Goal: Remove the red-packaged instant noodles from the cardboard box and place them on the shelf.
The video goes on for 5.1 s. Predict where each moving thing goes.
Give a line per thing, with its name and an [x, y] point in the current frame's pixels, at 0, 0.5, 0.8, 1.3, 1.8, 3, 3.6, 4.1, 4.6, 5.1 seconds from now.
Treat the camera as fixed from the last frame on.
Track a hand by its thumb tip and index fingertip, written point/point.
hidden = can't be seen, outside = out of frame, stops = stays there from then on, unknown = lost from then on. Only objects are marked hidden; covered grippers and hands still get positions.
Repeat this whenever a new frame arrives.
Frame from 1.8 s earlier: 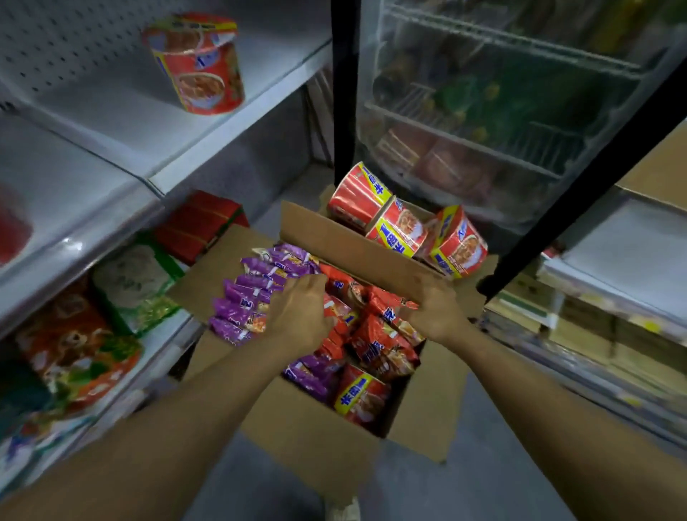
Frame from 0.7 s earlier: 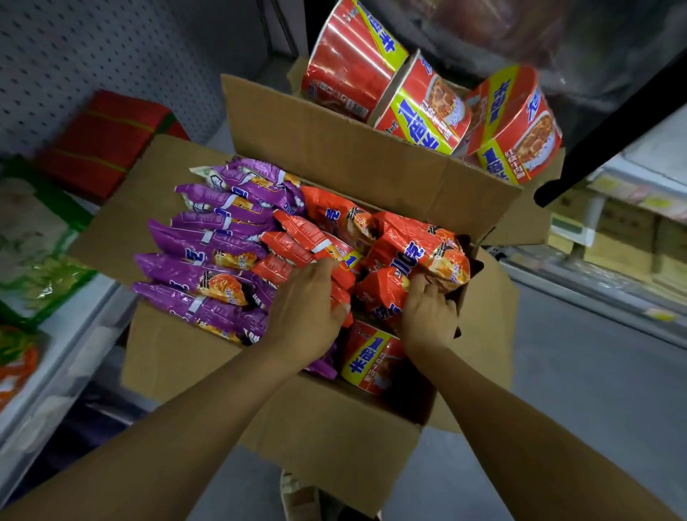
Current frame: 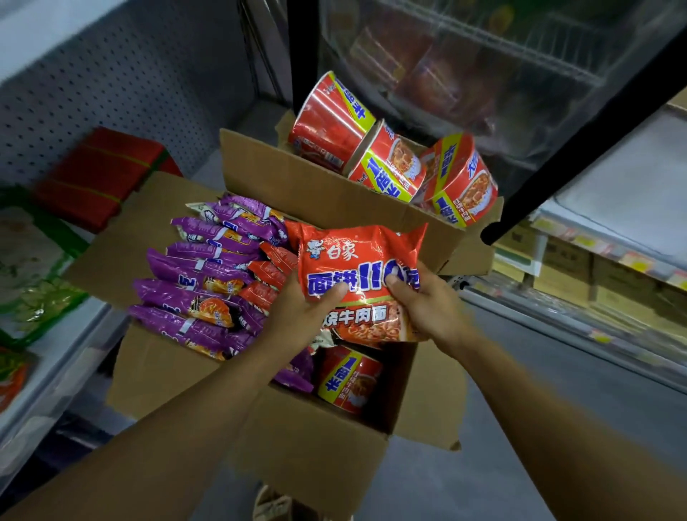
red instant noodle packet: [359, 283] [281, 258] [269, 259] [250, 258] [117, 197] hidden hidden hidden hidden hidden
red instant noodle packet: [380, 280] [370, 285] [366, 290] [362, 283] [366, 196] hidden hidden hidden hidden hidden
left hand: [344, 284]/[332, 267] [263, 255]/[246, 247] [254, 258]/[235, 252] [224, 249]/[209, 249] [56, 172]/[29, 192] unknown
right hand: [388, 276]/[389, 269] [385, 298]/[402, 267] [390, 303]/[395, 282] [371, 278]/[393, 259] [392, 148]/[417, 136] unknown

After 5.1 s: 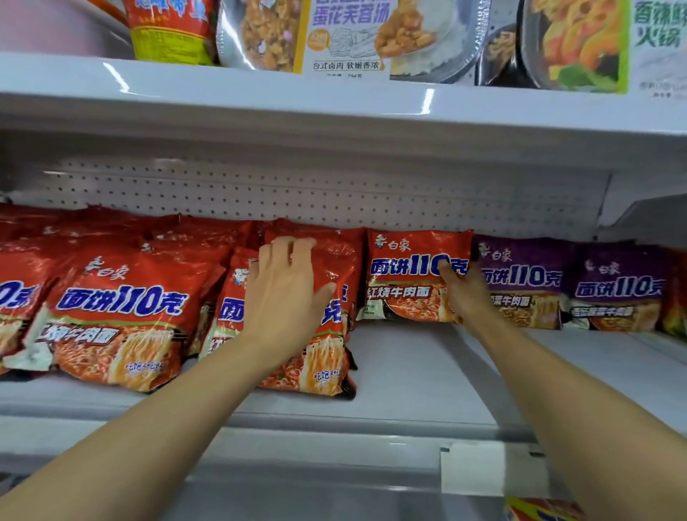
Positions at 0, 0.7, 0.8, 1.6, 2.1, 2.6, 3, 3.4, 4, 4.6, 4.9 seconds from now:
left hand: [331, 277]/[309, 233] [378, 289]/[361, 246] [388, 295]/[372, 251] outside/[574, 513] outside unknown
right hand: [439, 259]/[443, 260] [435, 295]/[463, 260] [439, 306]/[461, 270] outside unknown

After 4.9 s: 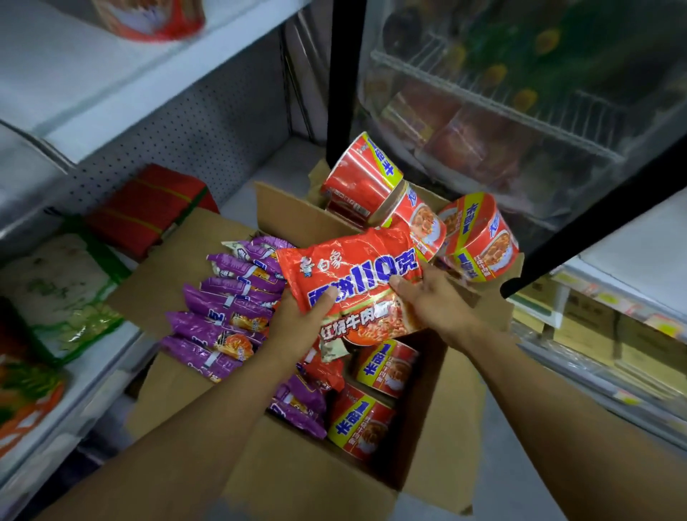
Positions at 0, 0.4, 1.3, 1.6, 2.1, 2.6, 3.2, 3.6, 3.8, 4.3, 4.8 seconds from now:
red instant noodle packet: [354, 288] [273, 266] [237, 268] [241, 272] [157, 251] hidden hidden hidden hidden hidden hidden
red instant noodle packet: hidden hidden [330, 285] [352, 286] [384, 235] hidden hidden hidden hidden hidden hidden
left hand: [334, 287]/[319, 281] [250, 264]/[239, 260] [215, 268]/[203, 266] [216, 268]/[205, 267] [81, 234]/[60, 239] unknown
right hand: [387, 274]/[387, 264] [358, 264]/[359, 257] [356, 291]/[355, 277] [373, 287]/[383, 274] [430, 206]/[438, 189] [345, 7]/outside unknown

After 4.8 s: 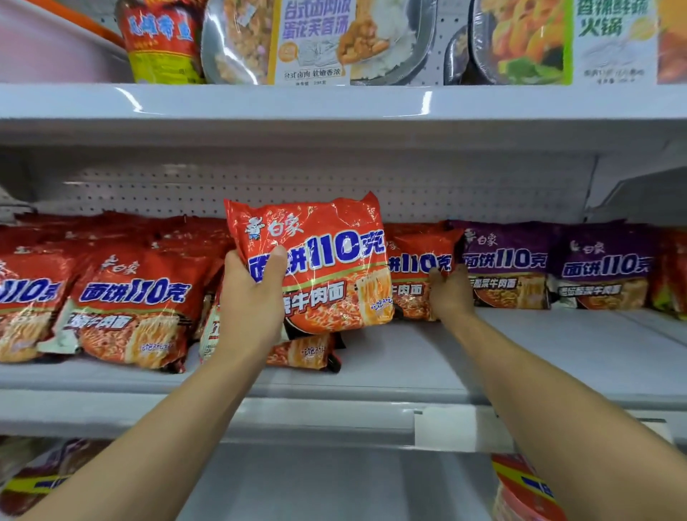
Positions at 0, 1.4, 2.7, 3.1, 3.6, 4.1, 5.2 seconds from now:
red instant noodle packet: [315, 266] [413, 291] [401, 317] hidden hidden hidden hidden
red instant noodle packet: [420, 274] [409, 236] hidden hidden hidden hidden hidden
left hand: [277, 243]/[265, 243] [385, 283]/[351, 249] outside outside outside outside outside
right hand: [438, 270]/[446, 269] [471, 295]/[498, 273] outside outside outside outside outside

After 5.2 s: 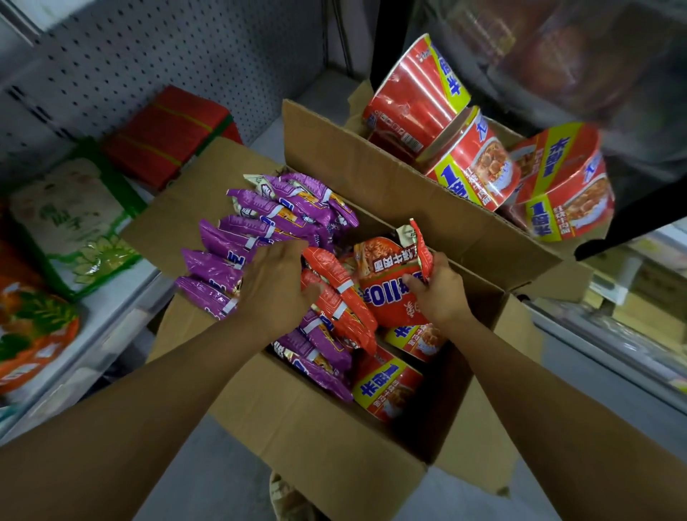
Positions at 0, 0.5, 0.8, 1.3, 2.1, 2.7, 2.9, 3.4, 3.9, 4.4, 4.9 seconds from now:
red instant noodle packet: [391, 279] [415, 268] [357, 259] [295, 244] [241, 220] [239, 228] [232, 226] [149, 227] [125, 298] [139, 305] [132, 299]
red instant noodle packet: [340, 285] [340, 285] [340, 285] [340, 285] [344, 264] [355, 276] [366, 273] [352, 216] [280, 265] [268, 256] [268, 252]
left hand: [321, 282]/[303, 238] [383, 254]/[376, 158] [334, 247]/[325, 176] [278, 249]/[255, 227] [219, 230]/[209, 222] [218, 238]/[207, 227] [212, 234]/[200, 226] [108, 234]/[93, 229] [73, 312]/[59, 302] [93, 322]/[71, 313] [93, 315]/[74, 308]
right hand: [403, 273]/[422, 259] [418, 267]/[424, 225] [344, 254]/[351, 198] [331, 219]/[342, 138] [344, 270]/[355, 262] [363, 277]/[380, 262] [372, 266]/[393, 253] [355, 199]/[363, 173] [265, 243]/[267, 213] [255, 231]/[255, 180] [288, 269]/[317, 263]

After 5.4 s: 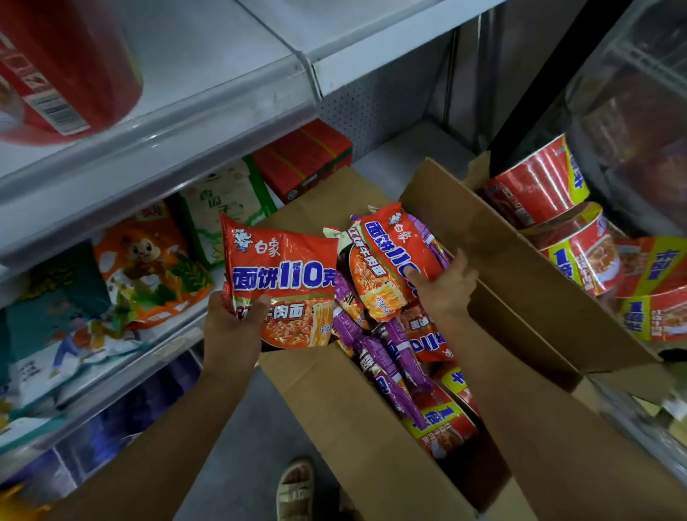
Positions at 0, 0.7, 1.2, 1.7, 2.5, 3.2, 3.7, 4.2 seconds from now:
red instant noodle packet: [280, 286] [289, 277] [297, 282] [259, 297] hidden hidden hidden hidden
red instant noodle packet: [389, 259] [398, 252] [429, 256] [512, 238] hidden hidden hidden hidden
left hand: [266, 292]/[248, 283] [275, 284]/[258, 272] [275, 284]/[249, 267] [208, 300]/[176, 276] unknown
right hand: [406, 269]/[453, 254] [397, 266]/[436, 257] [447, 264]/[493, 238] [546, 258]/[655, 177] unknown

